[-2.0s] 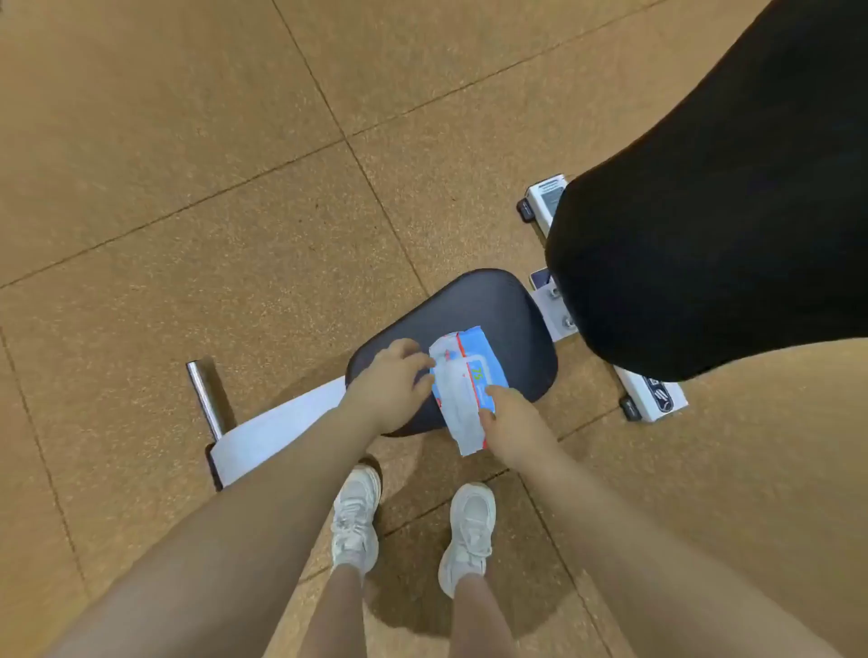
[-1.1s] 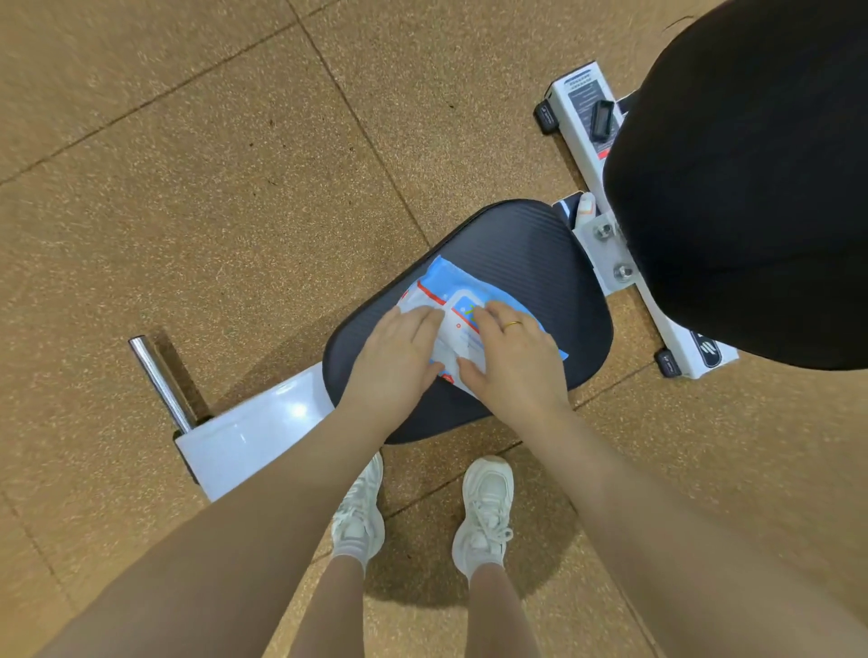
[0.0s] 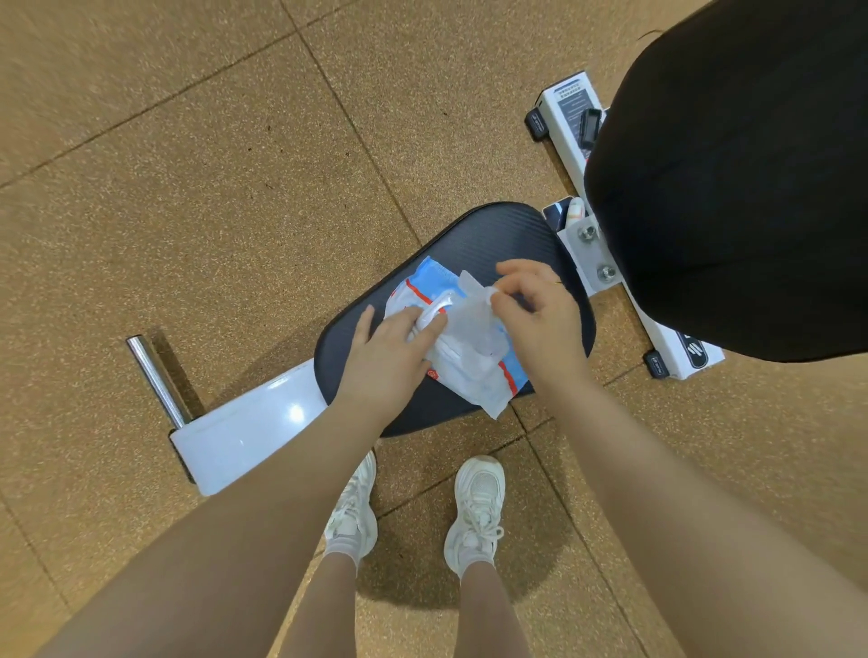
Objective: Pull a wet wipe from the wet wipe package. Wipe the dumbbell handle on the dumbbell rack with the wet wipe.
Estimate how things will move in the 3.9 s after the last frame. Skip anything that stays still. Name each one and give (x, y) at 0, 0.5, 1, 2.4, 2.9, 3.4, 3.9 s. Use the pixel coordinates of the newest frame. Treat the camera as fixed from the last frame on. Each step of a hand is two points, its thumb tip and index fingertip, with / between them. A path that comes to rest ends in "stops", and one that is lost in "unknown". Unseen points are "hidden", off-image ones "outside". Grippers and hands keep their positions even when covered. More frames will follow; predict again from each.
blue and white wet wipe package: (454, 332) (471, 336) (464, 334) (434, 319) (434, 319) hidden hidden
white wet wipe: (476, 319) (558, 349) (576, 359) hidden hidden hidden hidden
left hand: (424, 348)/(439, 301) (429, 320)/(455, 268) (421, 366)/(462, 332) unknown
right hand: (495, 294)/(487, 301) (600, 257)/(580, 255) (622, 284)/(600, 288) unknown

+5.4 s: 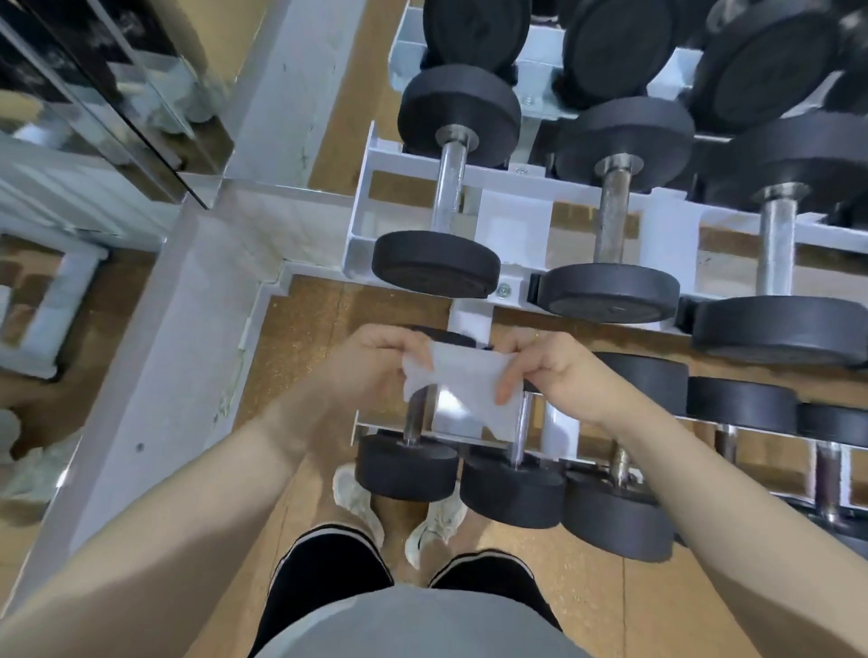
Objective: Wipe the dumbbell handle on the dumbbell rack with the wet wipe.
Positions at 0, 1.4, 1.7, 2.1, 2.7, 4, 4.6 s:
white wet wipe: (461, 384) (444, 155) (440, 206) (435, 184) (446, 179) (467, 184) (467, 203)
left hand: (422, 364)/(439, 371) (414, 229)/(428, 226) (414, 239)/(423, 233) (411, 242)/(422, 233) (412, 246)/(418, 234) (445, 220)/(446, 157) (444, 222)/(443, 161)
right hand: (516, 376)/(495, 400) (448, 159)/(447, 154) (469, 223)/(433, 219) (452, 183)/(438, 190) (458, 183)/(444, 186) (467, 186)/(472, 180) (465, 208)/(468, 194)

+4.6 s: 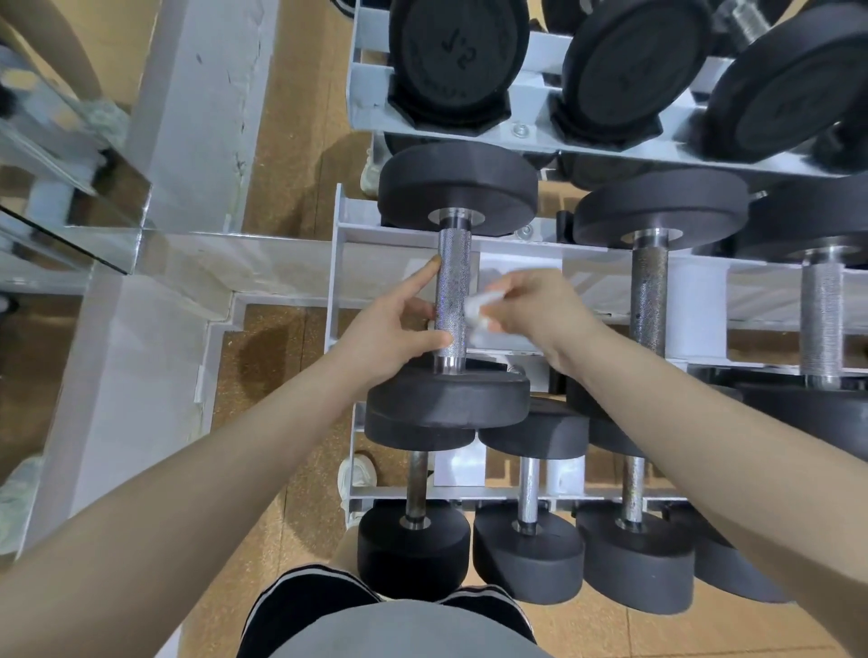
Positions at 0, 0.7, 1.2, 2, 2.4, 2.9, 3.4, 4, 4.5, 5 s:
white wet wipe: (481, 309) (485, 249) (485, 284) (453, 264) (434, 251) (429, 274) (431, 311) (424, 258) (482, 270) (469, 346)
left hand: (454, 337)/(442, 252) (450, 333)/(442, 249) (451, 334)/(443, 251) (405, 350)/(434, 285) (406, 347)/(437, 310) (415, 378)/(420, 359) (410, 383)/(423, 358) (410, 381)/(419, 358) (422, 381)/(434, 298) (450, 391)/(446, 279)
right hand: (477, 311)/(484, 304) (480, 261)/(483, 250) (490, 292)/(485, 291) (470, 271)/(454, 267) (465, 250)/(436, 250) (459, 280)/(445, 307) (456, 304)/(436, 313) (455, 295)/(430, 297) (486, 248)/(462, 247) (469, 338)/(458, 340)

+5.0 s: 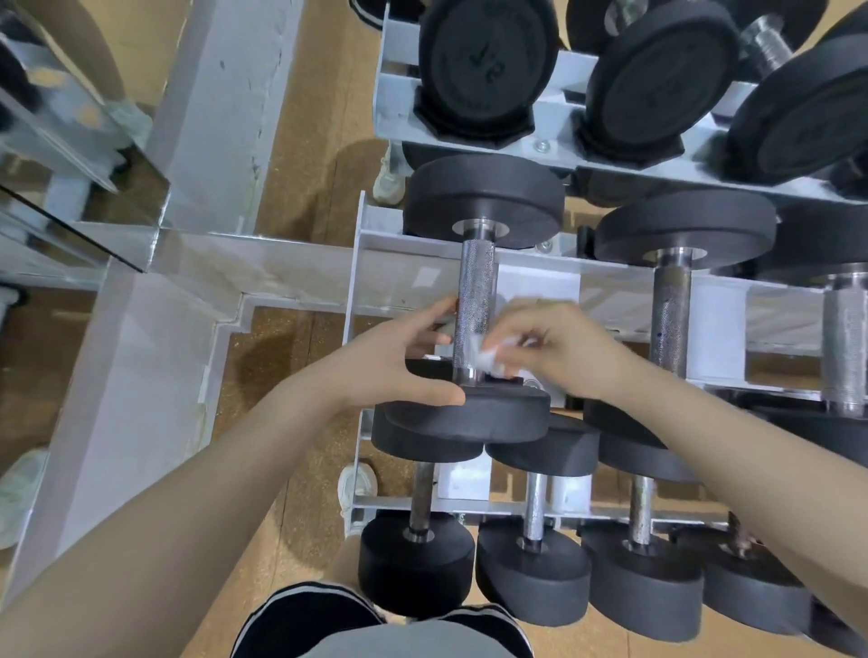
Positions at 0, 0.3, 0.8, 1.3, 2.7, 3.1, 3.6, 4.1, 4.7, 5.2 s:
white wet wipe: (491, 358) (489, 271) (505, 257) (507, 281) (505, 282) (493, 346) (460, 321) (449, 372) hidden hidden
left hand: (474, 404)/(470, 289) (469, 398)/(474, 297) (475, 396)/(474, 295) (461, 398)/(466, 301) (461, 395)/(471, 298) (470, 400)/(473, 294) (429, 391)/(450, 321) (402, 331)/(427, 312) (452, 413)/(468, 286) (458, 404)/(471, 288)
right hand: (490, 350)/(480, 352) (497, 282)/(484, 273) (504, 266)/(507, 262) (513, 290)/(513, 273) (504, 278)/(510, 266) (489, 343)/(487, 338) (480, 328)/(462, 327) (482, 362)/(449, 364) (471, 303)/(452, 286) (479, 275)/(467, 259)

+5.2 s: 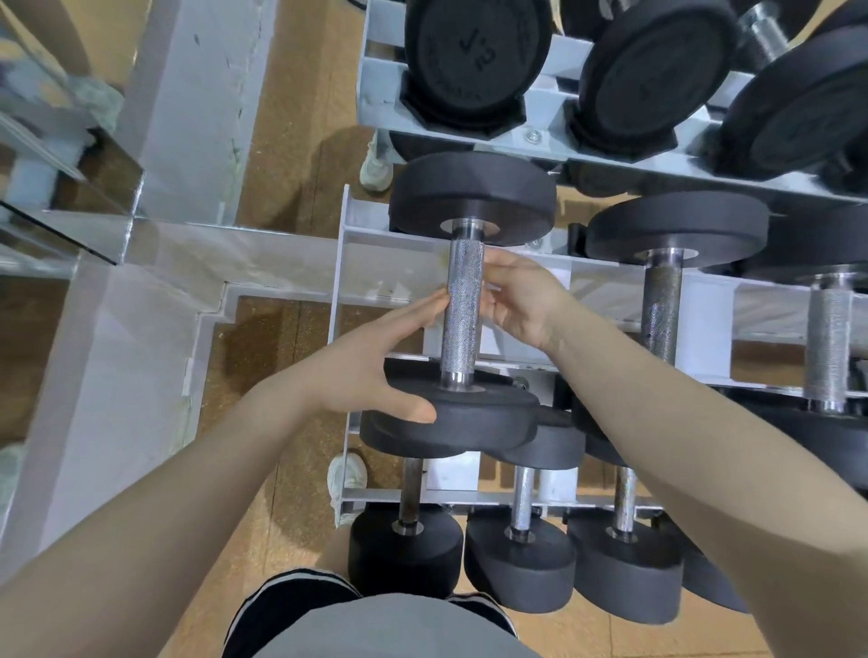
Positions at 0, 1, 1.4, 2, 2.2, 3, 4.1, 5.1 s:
white wet wipe: hidden (492, 296) (475, 279) (467, 375) (506, 327) (765, 411) (715, 265) (649, 387)
left hand: (446, 414)/(459, 291) (442, 416)/(459, 306) (437, 416)/(454, 305) (409, 415)/(430, 361) (454, 382)/(460, 327) (741, 391)/(735, 385) (715, 434)/(681, 326) (709, 426)/(625, 319)
right hand: (468, 273)/(456, 257) (489, 291)/(491, 288) (481, 258)/(475, 272) (457, 357)/(447, 374) (515, 304)/(505, 304) (762, 401)/(776, 398) (737, 269)/(715, 262) (673, 368)/(647, 383)

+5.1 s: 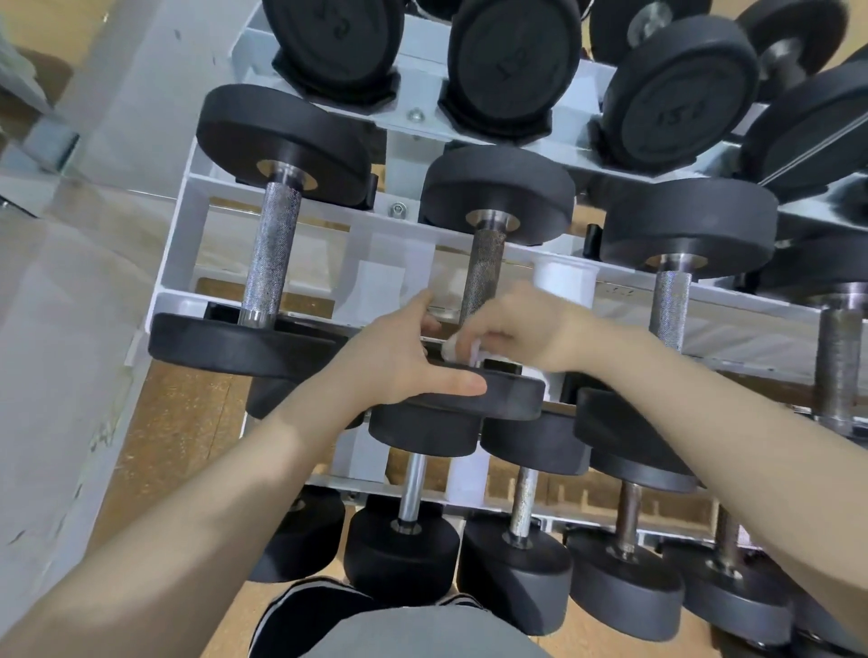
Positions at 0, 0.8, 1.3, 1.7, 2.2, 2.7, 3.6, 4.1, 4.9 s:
white wet wipe: (458, 349) (510, 258) (524, 254) (496, 326) (497, 326) (497, 326) (454, 257) (512, 235) (502, 349)
left hand: (486, 382)/(442, 280) (485, 378)/(476, 293) (487, 376)/(481, 291) (484, 374)/(479, 290) (483, 374)/(481, 289) (483, 374)/(481, 289) (480, 377)/(437, 341) (479, 376)/(448, 333) (486, 378)/(485, 304)
right hand: (480, 330)/(460, 346) (512, 264)/(511, 270) (528, 265)/(515, 257) (492, 324)/(493, 322) (479, 316)/(463, 305) (489, 324)/(482, 320) (480, 256)/(457, 256) (545, 233)/(523, 225) (510, 355)/(508, 361)

